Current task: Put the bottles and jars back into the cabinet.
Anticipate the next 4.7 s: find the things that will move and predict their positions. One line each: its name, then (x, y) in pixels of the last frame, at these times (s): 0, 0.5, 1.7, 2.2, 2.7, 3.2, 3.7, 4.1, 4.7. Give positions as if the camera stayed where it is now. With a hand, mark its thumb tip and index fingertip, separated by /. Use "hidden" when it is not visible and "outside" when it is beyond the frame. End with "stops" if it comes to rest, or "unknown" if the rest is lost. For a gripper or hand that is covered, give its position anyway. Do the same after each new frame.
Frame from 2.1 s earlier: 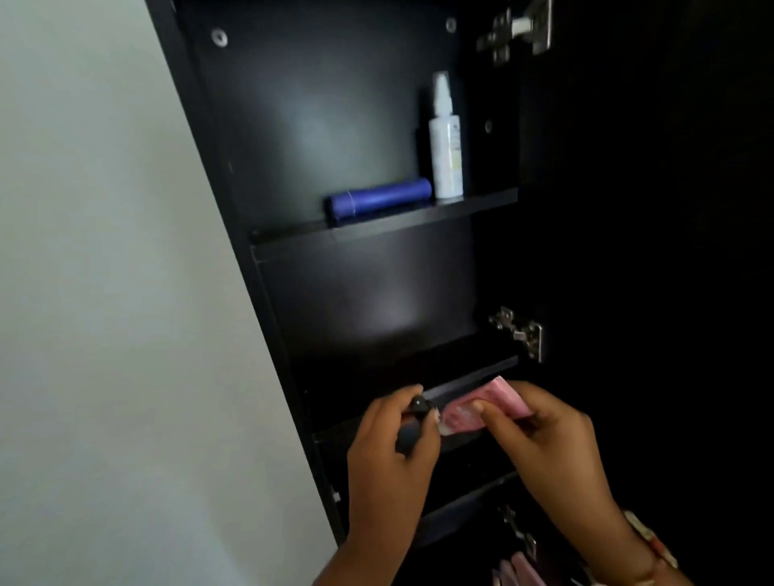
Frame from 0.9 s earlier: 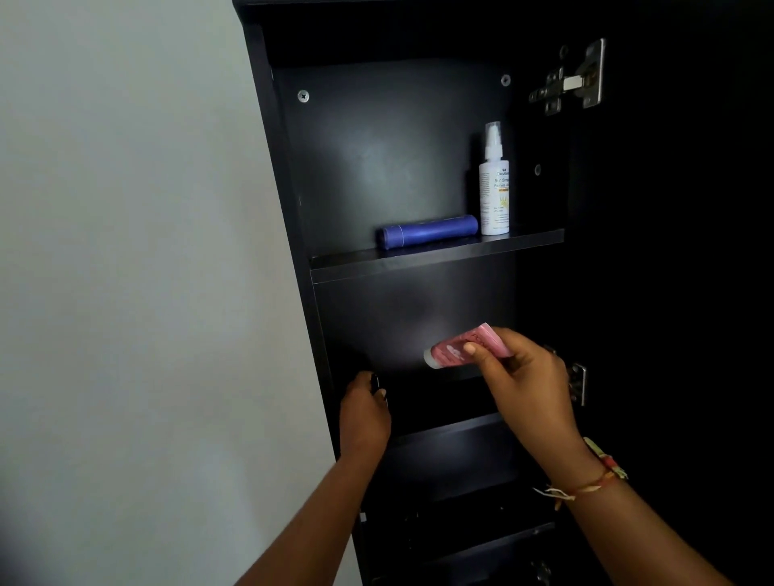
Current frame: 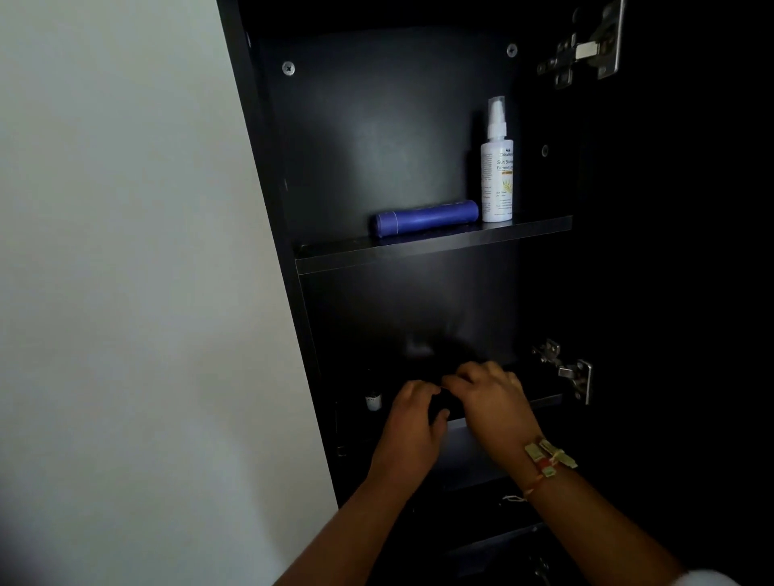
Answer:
pink tube with white cap: (458, 369) (454, 382) (461, 387) stops
nail polish with white cap: hidden hidden outside outside outside (475, 565) (406, 495) (397, 500) (396, 513)
red bottle with black cap: hidden hidden outside outside outside outside (467, 510) (456, 500) (446, 493)
left hand: (444, 410)/(444, 391) (426, 409)/(427, 396) outside outside outside (480, 566)/(473, 549) (409, 493)/(405, 486) (399, 498)/(394, 490) (399, 507)/(394, 501)
right hand: (460, 409)/(448, 394) (444, 402)/(432, 389) outside outside outside outside (472, 522)/(475, 501) (452, 512)/(456, 487) (437, 508)/(445, 485)

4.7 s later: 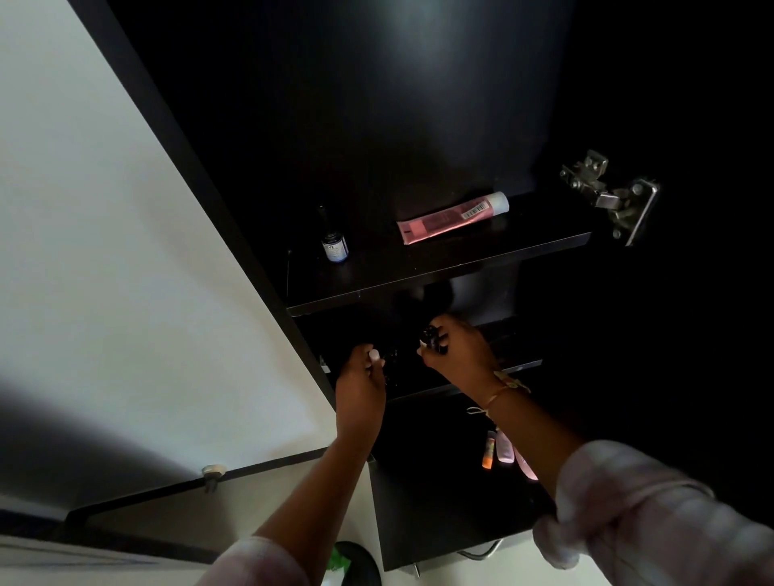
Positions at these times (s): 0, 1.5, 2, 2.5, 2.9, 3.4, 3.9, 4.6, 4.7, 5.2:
orange lip balm stick: (489, 449) (489, 449) (489, 450) (483, 455) (468, 466) (461, 408) (446, 379) (454, 374) (462, 366) (509, 290)
peach bottle with dark cap: (526, 465) (526, 465) (522, 442) (523, 440) (526, 455) (502, 373) (476, 341) (484, 345) (490, 351) (490, 351)
left hand: (377, 355)/(373, 349) (465, 474)/(469, 473) (497, 454)/(485, 449) (483, 459)/(476, 460) (472, 473)/(465, 477) (464, 424)/(463, 424) (451, 389)/(453, 382) (462, 389)/(467, 386) (473, 381)/(480, 378) (519, 322)/(522, 298)
right hand: (419, 354)/(429, 333) (521, 490)/(522, 498) (528, 466)/(531, 459) (530, 455)/(530, 448) (526, 472)/(535, 484) (518, 393)/(520, 388) (509, 347)/(502, 335) (505, 350)/(502, 338) (492, 333)/(494, 348) (519, 295)/(520, 280)

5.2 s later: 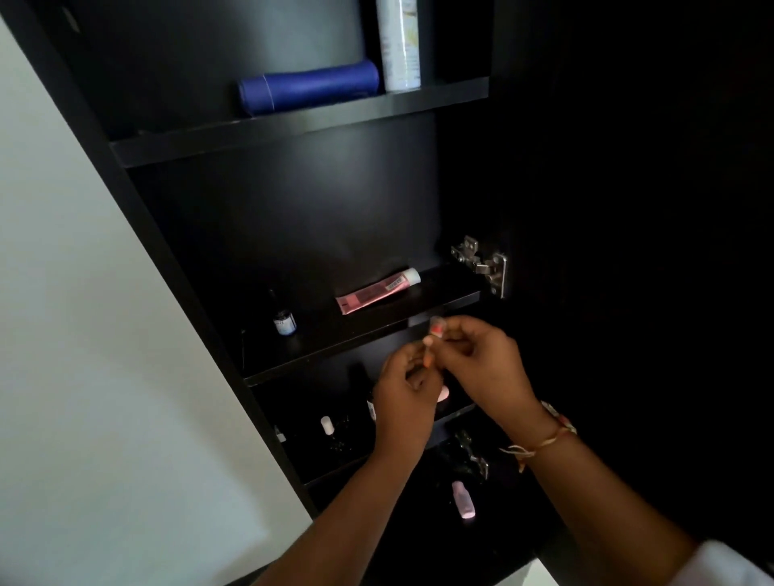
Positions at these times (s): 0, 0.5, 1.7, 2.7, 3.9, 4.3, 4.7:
orange lip balm stick: (432, 342) (433, 260) (411, 260) stops
small light pink bottle: (463, 500) (463, 500) (463, 500) (461, 497) (421, 516) (403, 453) (356, 331)
left hand: (436, 363)/(434, 344) (428, 358)/(416, 340) (411, 367)/(398, 350) (421, 524)/(420, 512) (393, 524)/(398, 503) (373, 478)/(364, 440) (351, 401)/(299, 325)
right hand: (429, 340)/(429, 329) (427, 260)/(430, 247) (410, 270)/(417, 270) (452, 474)/(453, 507) (415, 518)/(414, 507) (385, 472)/(385, 457) (319, 353)/(324, 339)

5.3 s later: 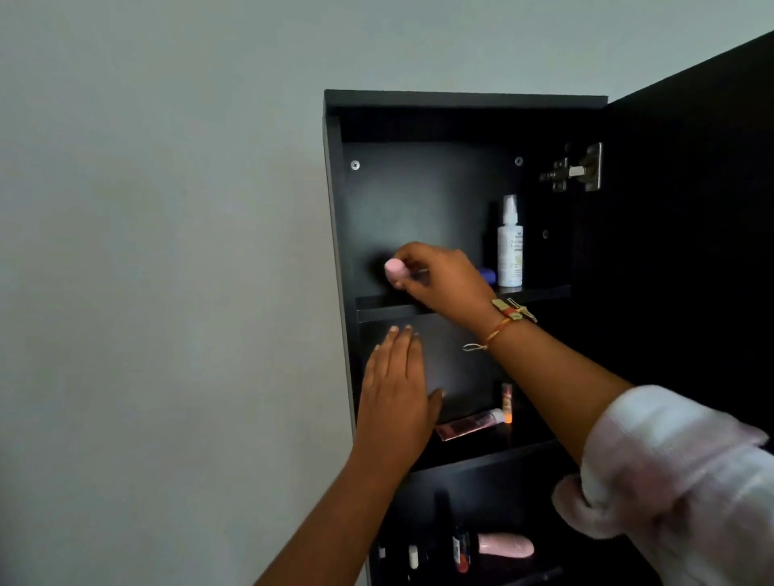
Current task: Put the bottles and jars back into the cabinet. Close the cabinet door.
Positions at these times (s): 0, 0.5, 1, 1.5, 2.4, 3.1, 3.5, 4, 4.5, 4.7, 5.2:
small light pink bottle: (397, 271) (377, 293) (379, 291) (383, 292) (383, 292) (383, 292) (383, 292) (383, 292) hidden hidden hidden
black mirrored cabinet door: (689, 290) (689, 290) (689, 290) (689, 290) (689, 290) outside outside (609, 521) (495, 423) (483, 402) (464, 379)
left hand: (439, 392)/(414, 336) (434, 383)/(410, 333) (432, 387)/(407, 337) (434, 438)/(408, 385) outside outside outside outside (393, 548)/(410, 488) (375, 518)/(393, 465) (364, 484)/(376, 432)
right hand: (389, 267)/(397, 268) (391, 287)/(379, 283) (400, 285)/(394, 270) (434, 371)/(438, 361) outside outside outside outside outside/(414, 531) (405, 560)/(401, 507) (374, 513)/(384, 472)

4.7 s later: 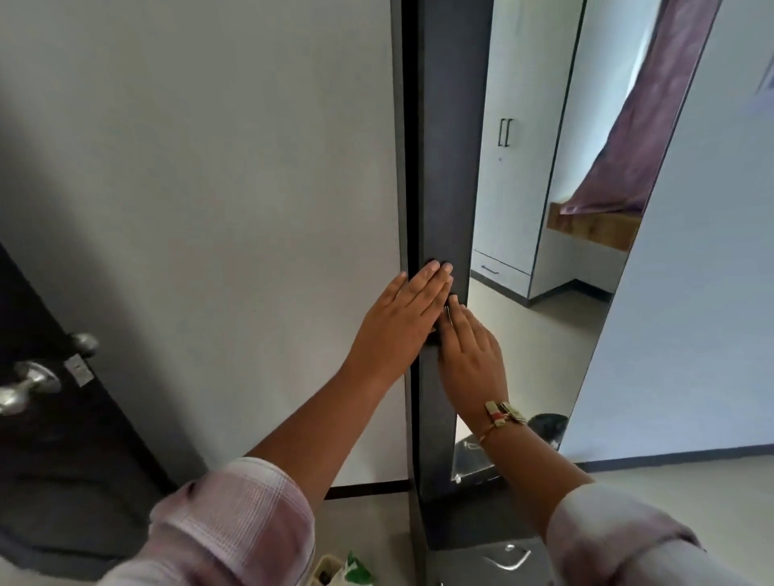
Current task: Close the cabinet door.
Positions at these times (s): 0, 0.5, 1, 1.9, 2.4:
black mirrored cabinet door: (538, 224) (524, 208) (515, 208) (521, 208) (522, 203)
left hand: (427, 313)/(446, 272) (414, 296)/(429, 253) (411, 287)/(428, 248) (414, 297)/(428, 255) (407, 313)/(411, 276)
right hand: (446, 348)/(446, 312) (421, 319)/(431, 290) (422, 311)/(432, 285) (425, 323)/(433, 294) (411, 345)/(428, 313)

